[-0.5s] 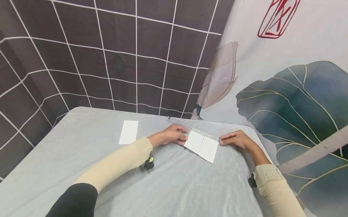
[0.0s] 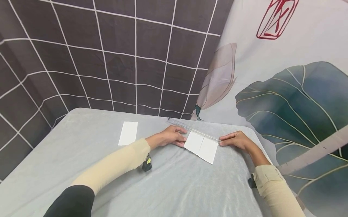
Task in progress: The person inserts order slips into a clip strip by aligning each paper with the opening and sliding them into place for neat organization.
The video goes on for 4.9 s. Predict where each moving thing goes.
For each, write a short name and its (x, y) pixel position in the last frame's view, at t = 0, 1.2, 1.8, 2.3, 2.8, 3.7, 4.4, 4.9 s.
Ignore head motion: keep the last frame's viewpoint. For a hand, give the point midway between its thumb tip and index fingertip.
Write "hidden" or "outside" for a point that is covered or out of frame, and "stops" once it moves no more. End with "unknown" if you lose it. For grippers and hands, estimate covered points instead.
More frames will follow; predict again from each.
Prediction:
left hand: (188, 137) (180, 135) (175, 134) (170, 133) (166, 133) (157, 132) (153, 132) (149, 131)

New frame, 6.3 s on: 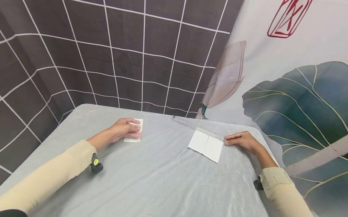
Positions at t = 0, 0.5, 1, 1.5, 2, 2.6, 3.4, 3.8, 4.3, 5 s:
left hand: (141, 126) (136, 126) (131, 126) (129, 126) (128, 128) (130, 130) (132, 129) (132, 128) (133, 127) (135, 125)

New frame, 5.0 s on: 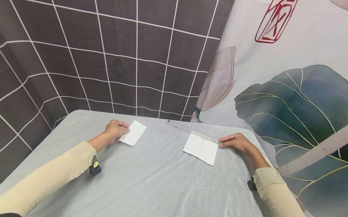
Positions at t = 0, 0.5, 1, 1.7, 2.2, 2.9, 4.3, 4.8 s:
white paper order slip: (133, 133) (136, 132) (137, 131) (140, 130) (142, 131) (144, 131) (151, 130) (152, 130)
left hand: (130, 130) (132, 129) (134, 128) (137, 128) (140, 128) (142, 128) (148, 128) (150, 128)

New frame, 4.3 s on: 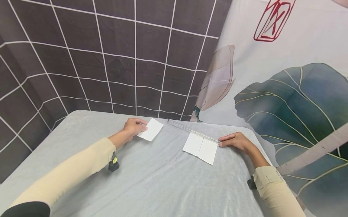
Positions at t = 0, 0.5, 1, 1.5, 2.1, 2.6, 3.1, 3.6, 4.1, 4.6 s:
white paper order slip: (151, 130) (152, 129) (154, 130) (155, 130) (156, 130) (157, 129) (157, 129) stops
left hand: (148, 128) (149, 128) (151, 128) (153, 128) (154, 128) (154, 128) (155, 128) stops

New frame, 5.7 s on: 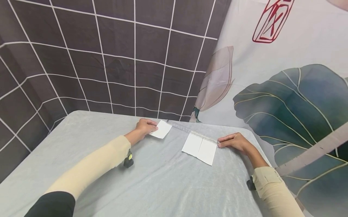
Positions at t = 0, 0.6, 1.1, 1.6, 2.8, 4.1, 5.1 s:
white paper order slip: (161, 129) (162, 129) (163, 129) (164, 130) (166, 130) (168, 130) (169, 130)
left hand: (159, 128) (159, 128) (161, 127) (162, 127) (163, 128) (165, 128) (166, 129)

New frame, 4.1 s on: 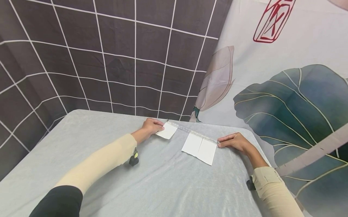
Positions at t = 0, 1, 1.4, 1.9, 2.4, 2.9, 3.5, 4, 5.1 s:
white paper order slip: (167, 130) (169, 130) (169, 130) (170, 131) (170, 131) (171, 131) (172, 132) (173, 132) (175, 134)
left hand: (165, 128) (166, 129) (166, 129) (167, 129) (168, 130) (169, 130) (170, 130) (171, 131) (173, 132)

